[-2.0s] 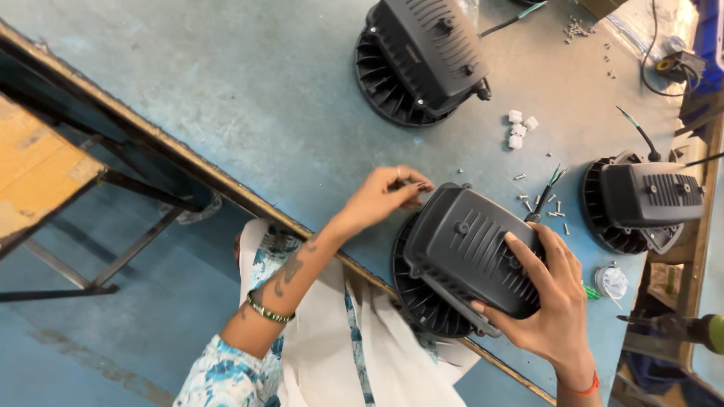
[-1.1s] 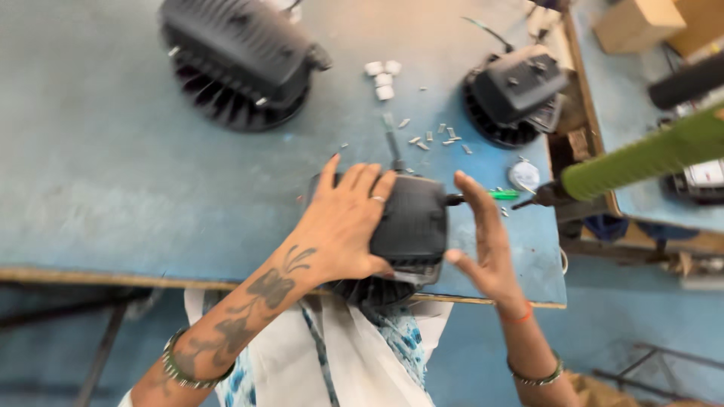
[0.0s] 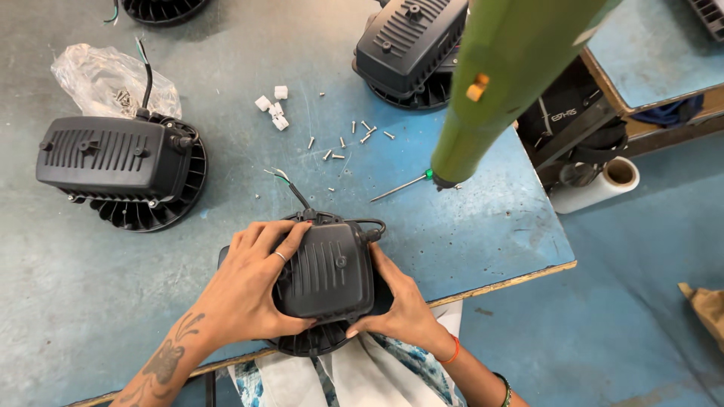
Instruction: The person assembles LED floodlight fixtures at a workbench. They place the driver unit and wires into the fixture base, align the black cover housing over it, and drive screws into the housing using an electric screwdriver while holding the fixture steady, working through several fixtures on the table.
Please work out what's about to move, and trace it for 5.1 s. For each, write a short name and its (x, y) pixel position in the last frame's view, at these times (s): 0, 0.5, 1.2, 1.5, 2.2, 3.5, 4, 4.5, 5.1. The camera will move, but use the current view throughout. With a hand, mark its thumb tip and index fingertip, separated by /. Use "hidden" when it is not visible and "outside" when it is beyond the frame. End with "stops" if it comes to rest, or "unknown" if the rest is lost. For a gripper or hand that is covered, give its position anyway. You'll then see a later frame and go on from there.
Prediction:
black ribbed cover housing: (301, 272) (300, 271) (282, 257) (285, 256) (290, 254) (278, 256) (278, 260) (260, 261) (275, 259)
round black finned fixture base with cable: (310, 291) (307, 285) (295, 272) (295, 272) (295, 272) (302, 268) (304, 269) (312, 263) (312, 263)
left hand: (307, 320)/(307, 223) (306, 319)/(304, 219) (311, 295)/(274, 204) (309, 295)/(273, 206) (305, 295)/(269, 205) (310, 293)/(272, 210) (310, 291)/(275, 213) (297, 323)/(216, 222) (279, 308)/(215, 236)
right hand: (348, 337)/(374, 238) (354, 331)/(367, 237) (355, 291)/(362, 225) (339, 291)/(356, 238) (364, 179)/(355, 181) (277, 189)/(298, 183) (278, 178)/(288, 174) (283, 173)/(300, 174) (287, 156)/(301, 168)

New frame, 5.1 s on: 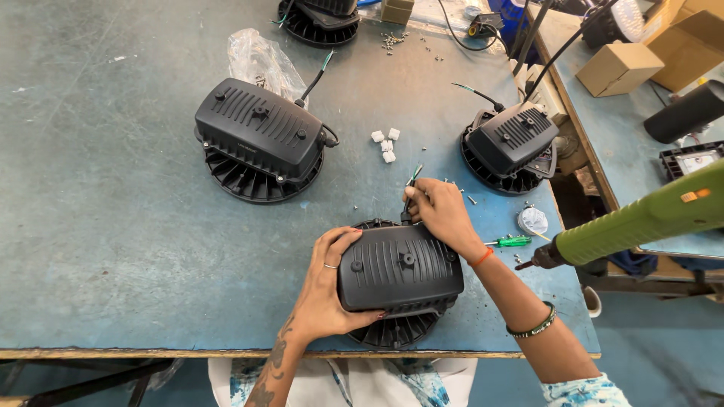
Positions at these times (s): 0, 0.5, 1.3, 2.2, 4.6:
left hand: (380, 313)/(358, 231) (380, 318)/(356, 231) (379, 317)/(356, 232) (379, 317)/(356, 232) (364, 245)/(371, 225)
right hand: (408, 188)/(411, 201) (407, 178)/(405, 184) (401, 196)/(414, 211) (404, 205)/(408, 217) (378, 228)/(371, 209)

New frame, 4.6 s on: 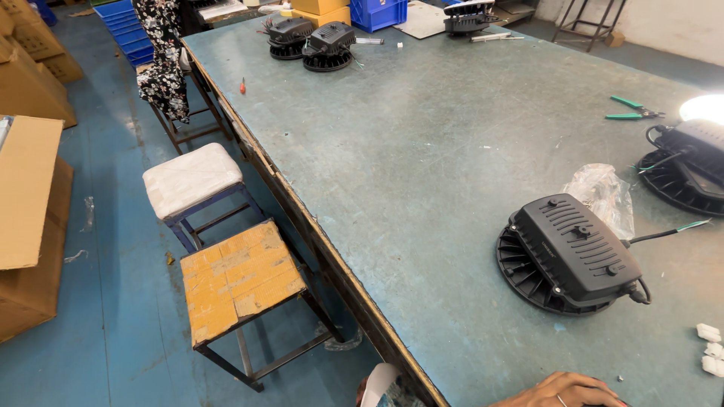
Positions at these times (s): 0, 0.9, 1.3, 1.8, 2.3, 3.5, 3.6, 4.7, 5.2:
right hand: outside/(629, 404) outside/(648, 396) outside outside outside outside outside outside outside

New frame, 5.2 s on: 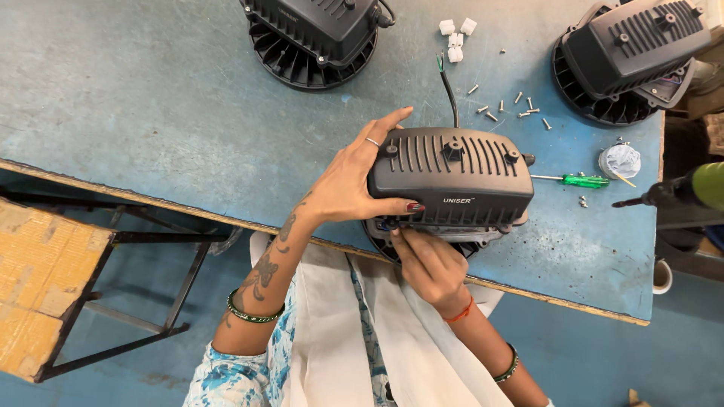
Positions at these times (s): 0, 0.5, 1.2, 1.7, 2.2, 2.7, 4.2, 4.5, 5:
black ribbed cover housing: (451, 174) (452, 177) (445, 182) (445, 186) (443, 176) (443, 175) (429, 189) (431, 189) (445, 182)
left hand: (416, 212)/(406, 107) (417, 214)/(409, 111) (410, 229)/(410, 133) (405, 232)/(406, 142) (379, 166)/(385, 136) (379, 173)/(385, 137) (474, 222)/(499, 138) (475, 225)/(496, 139) (473, 229)/(494, 142)
right hand: (404, 234)/(400, 230) (396, 243)/(404, 230) (456, 265)/(453, 254) (542, 179)/(533, 140) (491, 171)/(494, 138) (499, 167)/(492, 135) (467, 252)/(496, 228) (467, 245)/(494, 217) (502, 236)/(500, 208)

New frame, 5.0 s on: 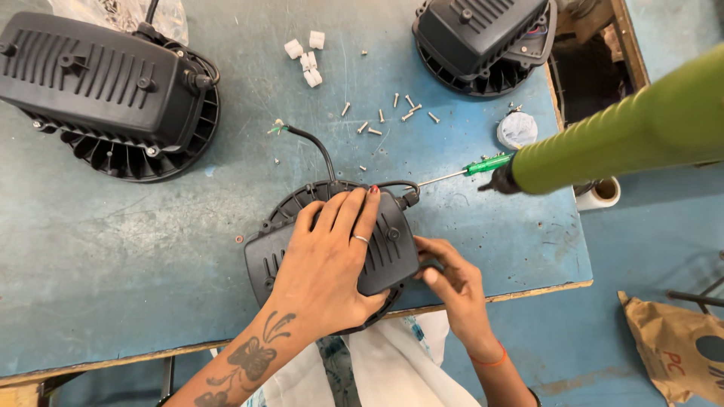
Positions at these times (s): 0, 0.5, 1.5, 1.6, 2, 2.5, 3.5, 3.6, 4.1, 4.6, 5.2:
black ribbed cover housing: (333, 253) (327, 253) (339, 235) (349, 238) (347, 247) (328, 244) (335, 260) (335, 260) (330, 246) (342, 245) (340, 247)
left hand: (383, 289)/(368, 191) (383, 290)/(364, 190) (399, 223)/(394, 213) (406, 226)/(398, 216) (415, 231)/(405, 220) (381, 228)/(382, 206) (388, 288)/(375, 197) (388, 288)/(374, 198) (368, 231)/(375, 194) (412, 220)/(404, 211) (397, 225)/(394, 215)
right hand: (421, 272)/(413, 236) (401, 173)/(390, 185) (383, 178)/(373, 173) (384, 181)/(371, 176) (389, 188)/(372, 177) (389, 171)/(378, 177) (373, 182)/(376, 182) (372, 180)/(376, 181) (363, 182)/(365, 175) (360, 184)/(369, 184) (359, 180)/(364, 192)

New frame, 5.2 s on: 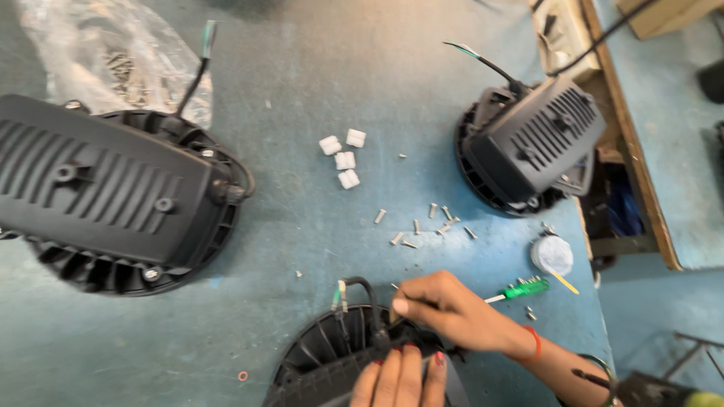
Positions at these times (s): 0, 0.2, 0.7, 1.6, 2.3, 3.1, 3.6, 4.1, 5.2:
black ribbed cover housing: (368, 384) (364, 398) outside outside outside stops
left hand: (435, 361)/(435, 352) (416, 387)/(426, 357) outside/(426, 354) outside/(435, 368) outside/(439, 372) outside/(433, 368) outside/(435, 372) outside/(434, 366) outside/(436, 373)
right hand: (398, 308)/(401, 318) (396, 308)/(386, 299) (418, 320)/(399, 316) (444, 313)/(448, 341) (440, 308)/(445, 335) (449, 319)/(442, 336) (466, 358)/(477, 339) (461, 360)/(448, 337) (462, 348)/(452, 337)

